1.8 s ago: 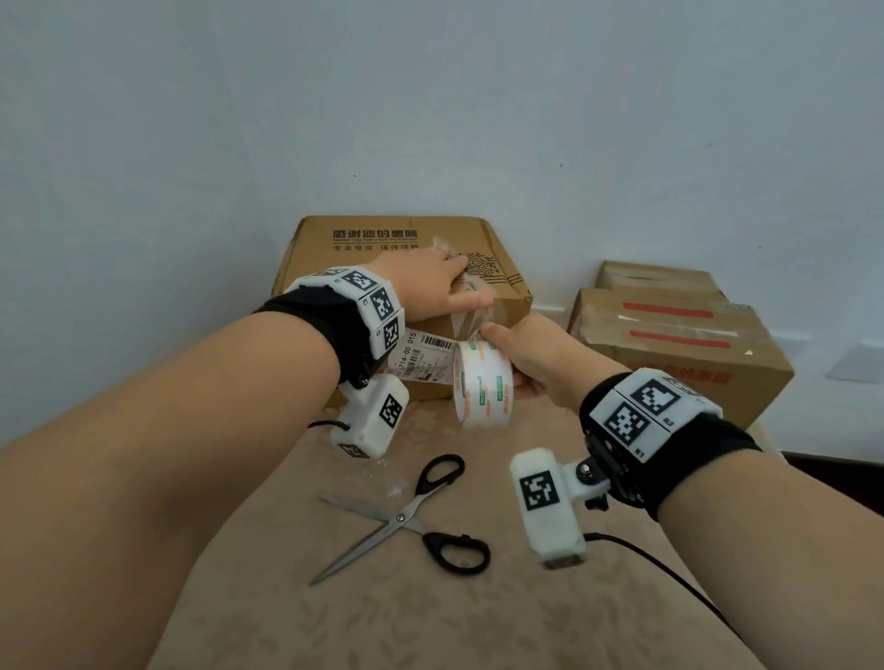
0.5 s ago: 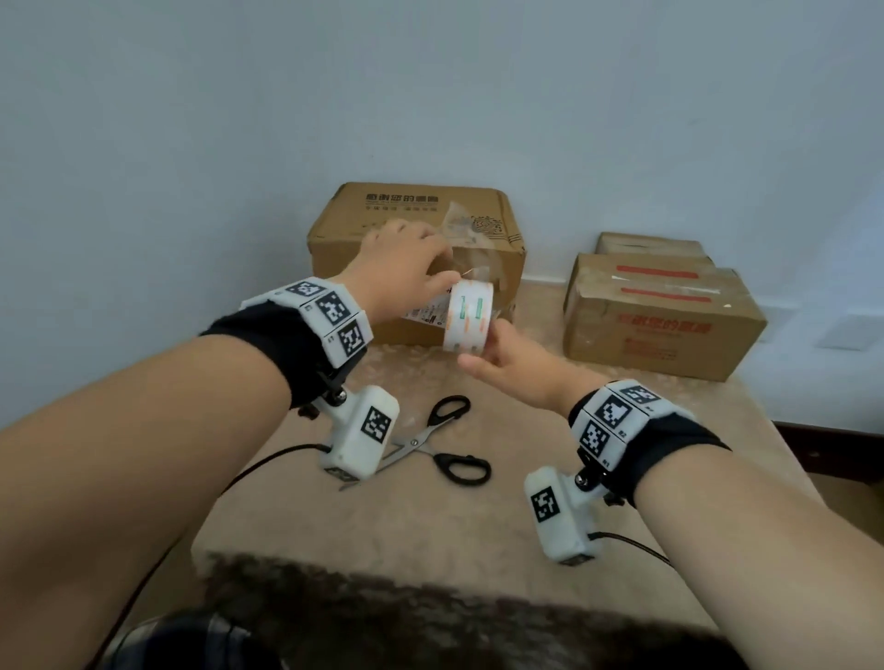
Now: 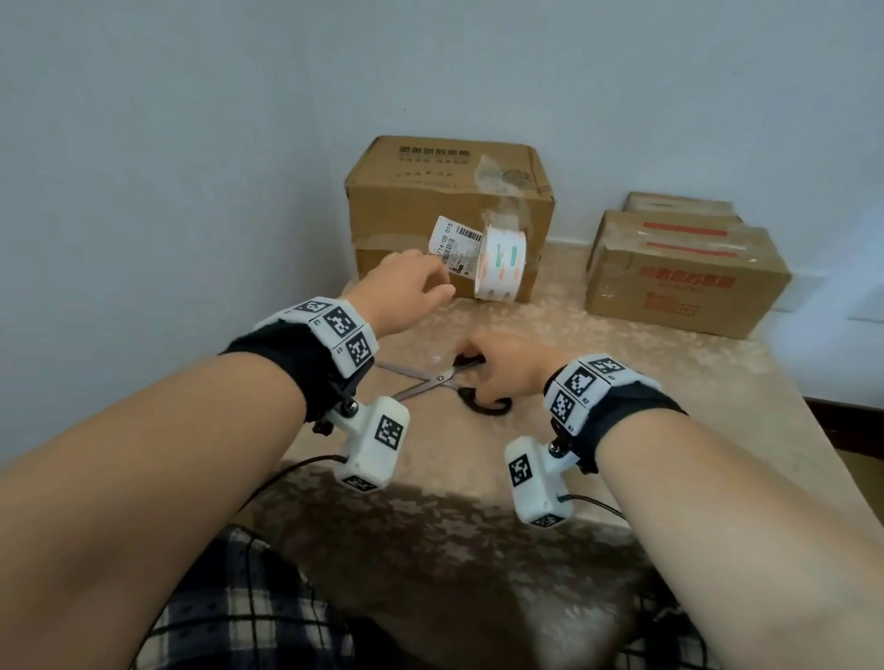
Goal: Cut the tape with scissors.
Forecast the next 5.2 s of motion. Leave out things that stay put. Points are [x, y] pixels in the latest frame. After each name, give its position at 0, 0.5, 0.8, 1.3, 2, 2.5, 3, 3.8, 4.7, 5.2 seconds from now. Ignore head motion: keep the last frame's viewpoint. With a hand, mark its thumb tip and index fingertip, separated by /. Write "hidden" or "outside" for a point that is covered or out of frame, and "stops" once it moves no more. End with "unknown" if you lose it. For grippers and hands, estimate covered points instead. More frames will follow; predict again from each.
roll of clear tape: [500, 264] [501, 263] [501, 263] [486, 267] [455, 269] [451, 292] [452, 290] [441, 295] [406, 249] [405, 256]
black-handled scissors: [442, 380] [569, 328] [607, 268] [562, 187] [481, 173] [500, 155] [555, 256] [513, 230] [485, 346] [485, 346]
left hand: [453, 288]/[446, 289] [502, 218]/[474, 216] [500, 204]/[491, 231] [492, 227]/[489, 242] [459, 222]/[451, 240] [456, 244]/[455, 256] [457, 243]/[452, 257] [455, 248]/[451, 262] [421, 191]/[421, 205] [414, 203]/[412, 217]
right hand: [472, 396]/[457, 357] [604, 329]/[576, 311] [605, 306]/[608, 277] [523, 206]/[542, 202] [475, 212]/[493, 184] [485, 201]/[504, 173] [536, 268]/[556, 287] [504, 257]/[520, 269] [471, 191]/[471, 176] [451, 259]/[459, 187]

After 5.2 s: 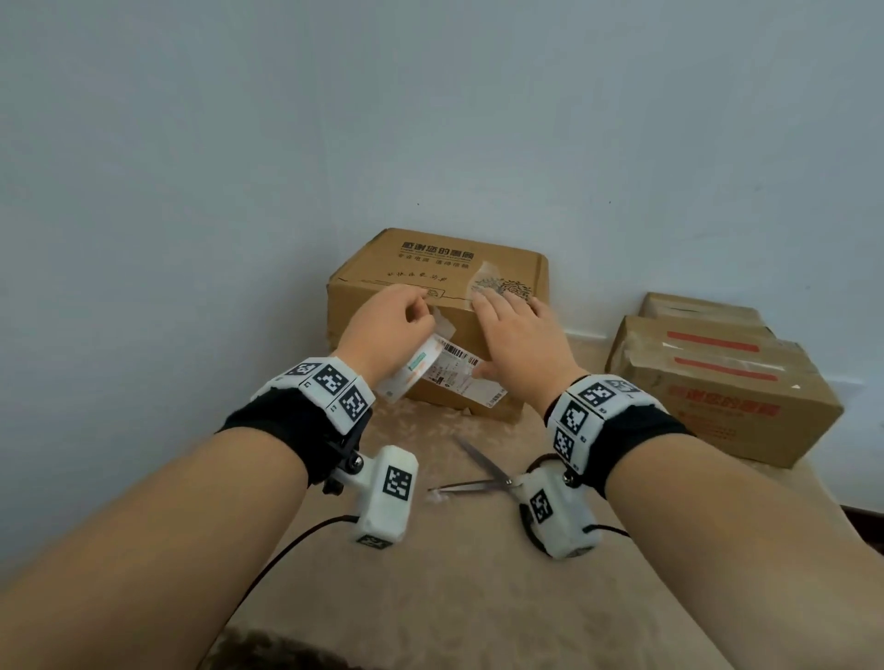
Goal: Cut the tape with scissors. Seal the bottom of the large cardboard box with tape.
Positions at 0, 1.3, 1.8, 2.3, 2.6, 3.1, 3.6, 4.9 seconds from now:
large cardboard box: [439, 315] [439, 315] [439, 315] [439, 315] [438, 321] [465, 333] [478, 348] [473, 354]
roll of clear tape: [413, 366] [370, 450] [370, 450] [339, 467] [339, 467] [339, 467] [339, 467] [355, 497]
left hand: [425, 312]/[422, 325] [398, 422]/[391, 416] [395, 431]/[382, 392] [351, 353]/[321, 338] [352, 343]/[338, 324] [349, 273]/[338, 250] [370, 285]/[342, 245] [397, 507]/[386, 447]
right hand: [462, 370]/[473, 293] [390, 412]/[392, 422] [394, 426]/[386, 419] [497, 361]/[524, 320] [497, 366]/[508, 355] [581, 282]/[603, 268] [454, 304]/[447, 277] [448, 421]/[434, 405]

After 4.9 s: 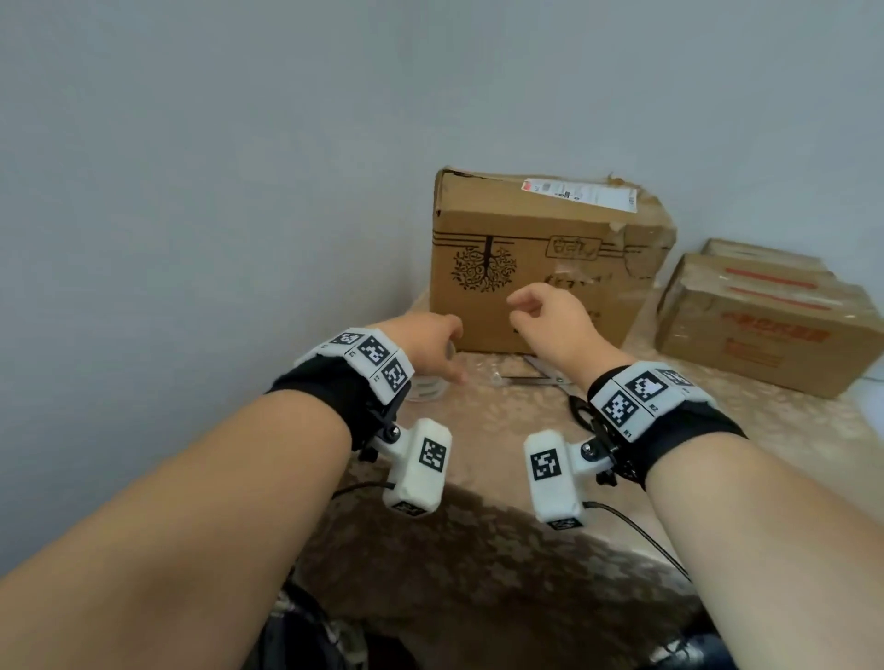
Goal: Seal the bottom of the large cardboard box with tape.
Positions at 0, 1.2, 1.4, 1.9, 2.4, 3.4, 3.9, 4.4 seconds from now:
roll of clear tape: [428, 376] [510, 279] [510, 223] [547, 136] [518, 153] [528, 175] [512, 186] [516, 178]
left hand: [467, 378]/[457, 337] [485, 238]/[483, 233] [488, 192]/[483, 201] [463, 57]/[466, 64] [457, 103]/[452, 113] [430, 148]/[424, 163] [425, 201]/[424, 217] [421, 216]/[416, 220]
right hand: [515, 313]/[503, 302] [500, 234]/[513, 273] [485, 187]/[505, 226] [496, 74]/[558, 87] [474, 94]/[523, 101] [467, 148]/[506, 136] [450, 178]/[484, 152] [479, 134]/[472, 142]

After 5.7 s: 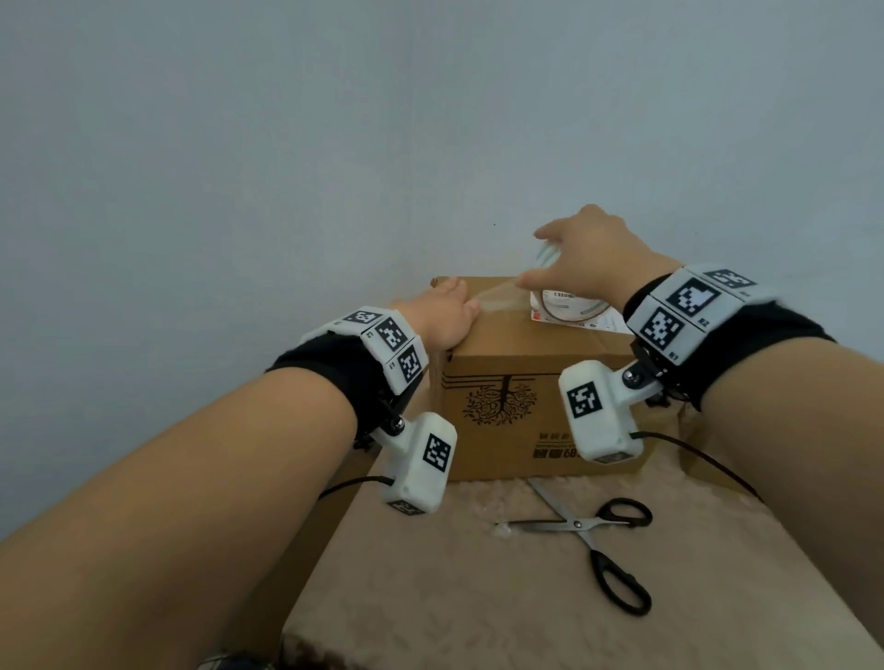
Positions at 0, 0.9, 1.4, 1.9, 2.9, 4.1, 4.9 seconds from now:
roll of clear tape: [570, 286] [556, 271] [533, 277] [615, 290] [670, 296] [708, 340] [696, 386]
left hand: [475, 300]/[458, 283] [506, 366]/[467, 275] [534, 310]/[475, 288] [518, 327]/[470, 279] [559, 338]/[517, 287] [611, 349]/[579, 304] [694, 371]/[651, 317]
right hand: [517, 276]/[539, 233] [570, 280]/[609, 266] [513, 208]/[535, 252] [575, 229]/[607, 247] [611, 270]/[656, 268] [655, 306]/[700, 309] [657, 327]/[663, 354]

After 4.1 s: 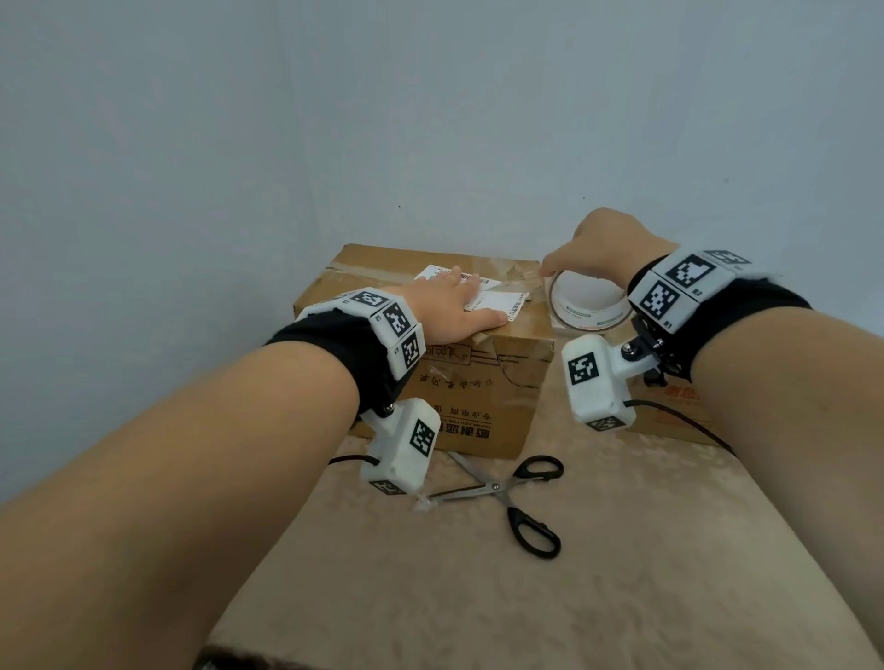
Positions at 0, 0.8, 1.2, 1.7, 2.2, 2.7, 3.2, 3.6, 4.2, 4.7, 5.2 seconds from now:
large cardboard box: [431, 348] [431, 348] [431, 348] [428, 346] [425, 323] [432, 322] [397, 327] [410, 326] [418, 326] stops
roll of clear tape: [588, 297] [586, 342] [576, 330] [579, 332] [558, 248] [450, 157] [340, 180] [405, 181] [400, 188] [493, 190] [497, 194]
left hand: [501, 317]/[475, 277] [573, 328]/[541, 282] [539, 372]/[537, 279] [516, 373]/[544, 323] [500, 297]/[510, 241] [422, 202]/[416, 213] [325, 218]/[335, 212] [317, 235]/[329, 218] [368, 235]/[352, 217] [372, 232]/[359, 239] [416, 238]/[393, 219]
right hand: [541, 271]/[578, 269] [546, 290]/[556, 316] [574, 298]/[613, 280] [540, 342]/[510, 364] [558, 277]/[534, 309] [482, 177]/[483, 93] [305, 116]/[352, 121] [375, 151]/[370, 129] [371, 117]/[389, 137] [443, 159]/[457, 131] [455, 145]/[470, 145]

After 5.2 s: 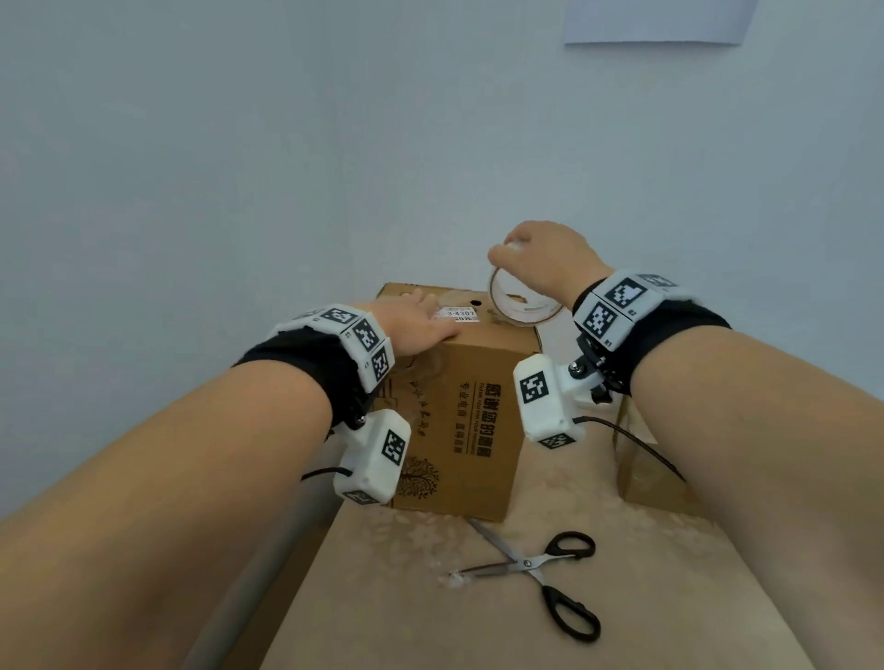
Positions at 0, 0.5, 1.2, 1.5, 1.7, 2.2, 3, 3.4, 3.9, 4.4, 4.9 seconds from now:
large cardboard box: [453, 398] [453, 398] [453, 398] [453, 398] [451, 397] [514, 390] [440, 428] [449, 425] stops
roll of clear tape: [526, 287] [584, 305] [582, 347] [566, 364] [576, 358] [579, 267] [384, 332] [432, 331] [496, 327] [488, 330] [525, 330]
left hand: [456, 323]/[433, 304] [455, 323]/[433, 313] [526, 339]/[487, 304] [517, 387]/[512, 315] [527, 372]/[526, 321] [516, 305]/[509, 271] [369, 365]/[344, 345] [368, 360]/[356, 335] [416, 374]/[383, 337] [465, 380]/[424, 343] [461, 382]/[423, 344]
right hand: [492, 249]/[502, 246] [552, 269]/[554, 277] [548, 309]/[555, 317] [562, 306]/[552, 331] [579, 309]/[579, 333] [558, 209]/[576, 219] [345, 304]/[368, 306] [407, 288]/[436, 294] [449, 322]/[469, 298] [453, 305]/[475, 278] [485, 309]/[513, 290]

